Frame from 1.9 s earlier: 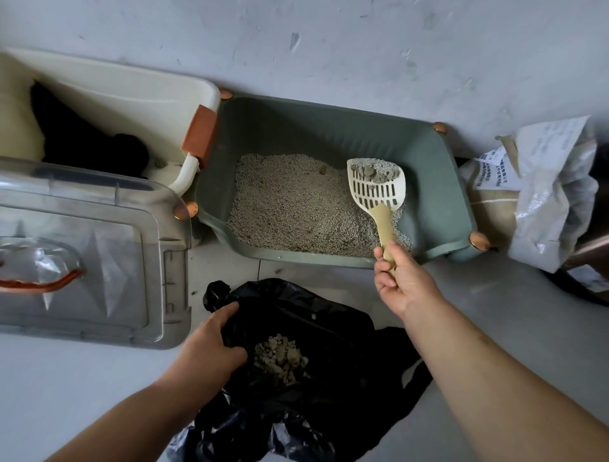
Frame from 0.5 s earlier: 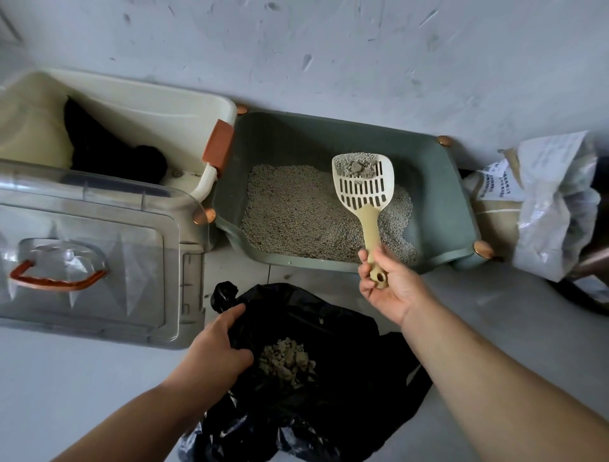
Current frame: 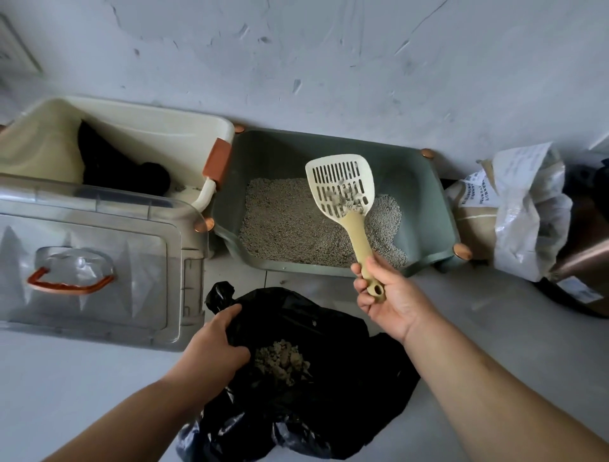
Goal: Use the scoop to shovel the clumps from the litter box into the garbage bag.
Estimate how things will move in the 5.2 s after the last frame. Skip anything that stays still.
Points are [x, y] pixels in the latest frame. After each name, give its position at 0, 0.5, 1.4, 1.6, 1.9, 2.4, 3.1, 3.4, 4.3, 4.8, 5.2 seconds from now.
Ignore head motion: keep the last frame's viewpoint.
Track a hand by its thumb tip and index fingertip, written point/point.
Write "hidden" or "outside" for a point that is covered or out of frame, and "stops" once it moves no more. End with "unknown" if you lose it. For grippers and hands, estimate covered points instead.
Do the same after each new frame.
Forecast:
cream slotted litter scoop: [349, 211] [351, 243] [314, 345] [321, 324] [365, 262] [362, 220] [349, 218] [351, 220] [335, 210] [336, 220] [336, 242]
left hand: [242, 352]/[240, 301] [244, 351]/[239, 300] [235, 348]/[227, 299] [238, 348]/[231, 298] [246, 350]/[240, 299] [248, 348]/[245, 297] [246, 352]/[244, 303] [244, 351]/[242, 302] [238, 355]/[237, 303] [239, 353]/[238, 302] [239, 348]/[232, 298]
right hand: [360, 261]/[359, 252] [369, 288]/[364, 279] [377, 389]/[361, 358] [378, 376]/[365, 342] [393, 305]/[385, 303] [368, 243]/[363, 234] [357, 244]/[355, 239] [361, 248]/[358, 246] [339, 240]/[336, 235] [346, 259]/[344, 253] [355, 284]/[353, 273]

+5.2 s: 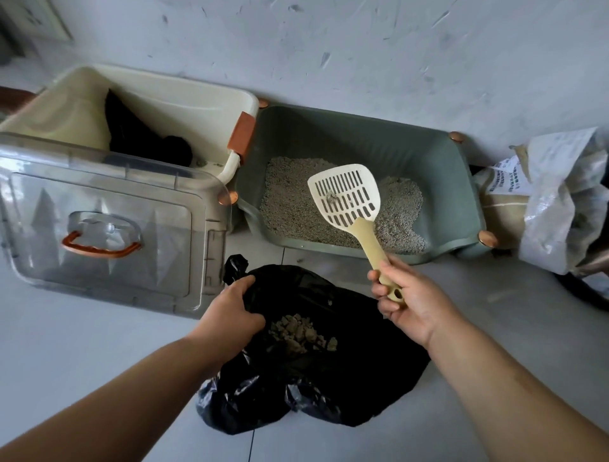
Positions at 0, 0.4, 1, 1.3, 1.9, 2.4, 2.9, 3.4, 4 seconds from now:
cream slotted litter scoop: [358, 222] [339, 301] [400, 243] [388, 240] [377, 200] [396, 194] [399, 193] [404, 192] [394, 238]
black garbage bag: [310, 349] [311, 350] [322, 349] [318, 344] [321, 338] [320, 338] [322, 339] [324, 342] [320, 345]
left hand: [258, 318]/[252, 271] [258, 317]/[250, 272] [271, 316]/[266, 269] [272, 314]/[268, 268] [270, 319]/[270, 276] [269, 319]/[269, 275] [270, 318]/[271, 274] [272, 320]/[272, 273] [270, 317]/[267, 271]
right hand: [375, 264]/[373, 254] [398, 341]/[378, 311] [416, 255]/[415, 240] [393, 255]/[395, 248] [378, 224]/[376, 228] [395, 227]/[395, 232] [401, 224]/[402, 231] [408, 224]/[411, 231] [428, 249]/[419, 250]

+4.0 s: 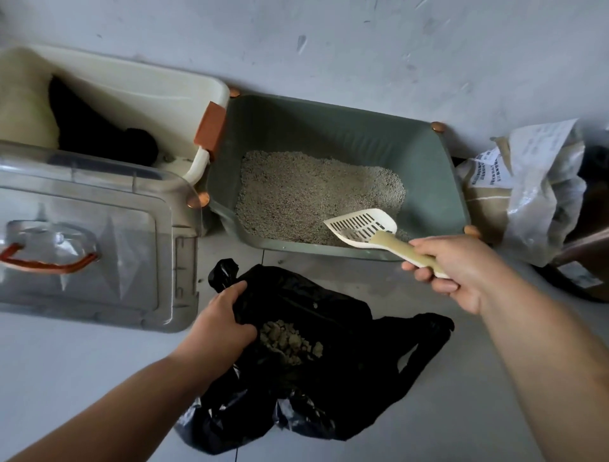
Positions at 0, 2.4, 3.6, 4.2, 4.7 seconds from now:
cream slotted litter scoop: [379, 237] [323, 205] [363, 192] [364, 195] [347, 232]
right hand: [414, 248]/[404, 249] [325, 215]/[325, 223] [364, 224]/[364, 227] [368, 227]/[370, 231] [379, 241]/[375, 247]

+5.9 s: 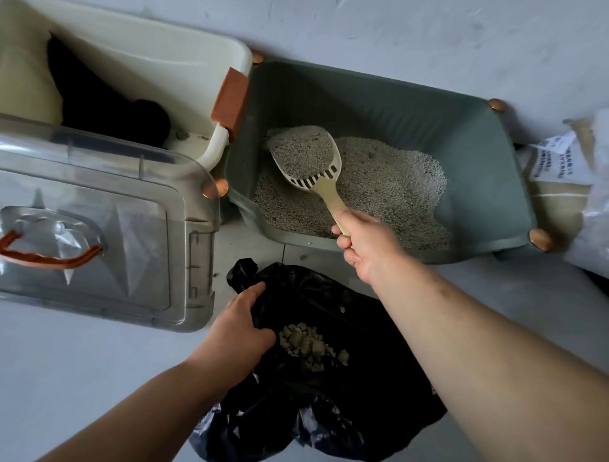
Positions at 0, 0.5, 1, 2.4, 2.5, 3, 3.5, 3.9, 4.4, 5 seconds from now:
cream slotted litter scoop: [320, 182] [338, 179] [348, 178] [377, 184] [378, 183] [384, 185] [392, 200] [355, 279] [352, 330] [380, 219]
black garbage bag: [316, 362] [318, 364] [320, 369] [325, 362] [326, 361] [325, 366] [323, 374] [316, 373] [320, 370] [325, 372]
left hand: [268, 332]/[263, 277] [269, 333]/[265, 278] [268, 336]/[264, 276] [271, 336]/[268, 280] [272, 333]/[268, 278] [268, 338]/[266, 279] [265, 346]/[256, 280] [255, 338]/[241, 281] [253, 335]/[240, 274] [268, 334]/[259, 272]
right hand: [335, 212]/[333, 212] [353, 214]/[351, 212] [362, 218]/[361, 218] [386, 218]/[383, 216] [387, 219]/[385, 217] [395, 224]/[395, 223] [402, 244]/[402, 243] [405, 333]/[396, 309] [415, 388]/[405, 355] [405, 247]/[394, 245]

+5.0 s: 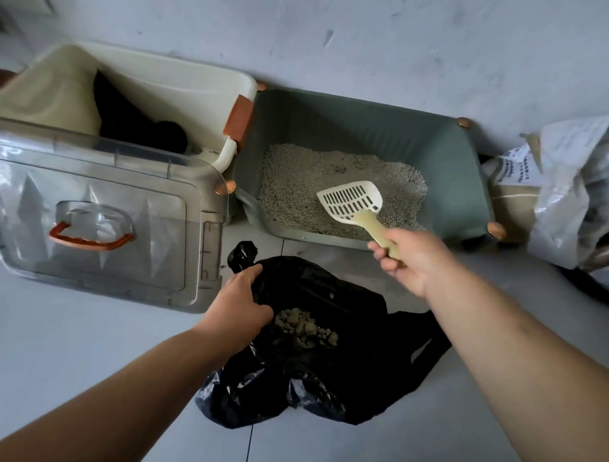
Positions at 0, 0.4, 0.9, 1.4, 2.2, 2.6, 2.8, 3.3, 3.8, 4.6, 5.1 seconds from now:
cream slotted litter scoop: [362, 215] [340, 190] [350, 194] [352, 208] [353, 290] [391, 221] [406, 210] [411, 209] [383, 212] [318, 220] [319, 202]
black garbage bag: [314, 342] [312, 339] [315, 337] [312, 341] [313, 343] [323, 348] [331, 347] [340, 351] [337, 348] [326, 339] [325, 338]
left hand: [266, 308]/[260, 259] [262, 312]/[257, 264] [267, 311]/[265, 264] [263, 311]/[259, 264] [259, 306]/[251, 259] [278, 319]/[275, 265] [290, 316]/[290, 264] [301, 318]/[305, 268] [298, 315]/[298, 265] [283, 308]/[283, 261] [282, 309]/[282, 263]
right hand: [383, 238]/[374, 237] [350, 213]/[342, 208] [365, 222]/[359, 223] [372, 237]/[366, 237] [408, 331]/[399, 304] [430, 233]/[424, 233] [442, 206]/[438, 211] [450, 200]/[447, 205] [423, 210]/[414, 217] [345, 226]/[345, 232] [350, 216]/[350, 223]

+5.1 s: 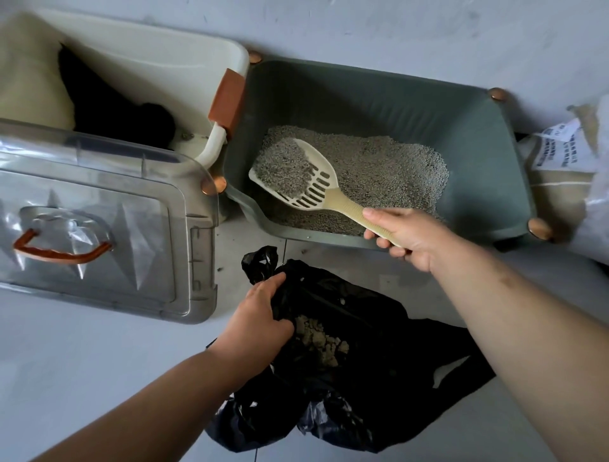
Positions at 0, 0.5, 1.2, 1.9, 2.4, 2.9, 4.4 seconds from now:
cream slotted litter scoop: [325, 195] [349, 212] [306, 211] [291, 173] [315, 171] [343, 190] [370, 224]
black garbage bag: [335, 355] [332, 357] [321, 354] [307, 353] [313, 355] [316, 364] [320, 368]
left hand: [285, 323]/[284, 267] [278, 327]/[277, 269] [267, 326]/[266, 270] [247, 333]/[246, 275] [251, 331]/[251, 272] [258, 335]/[257, 272] [257, 337]/[252, 272]
right hand: [362, 211]/[361, 219] [389, 217]/[388, 221] [331, 226]/[328, 241] [296, 201]/[290, 204] [324, 205]/[321, 207] [355, 223]/[350, 226] [388, 260]/[384, 264]

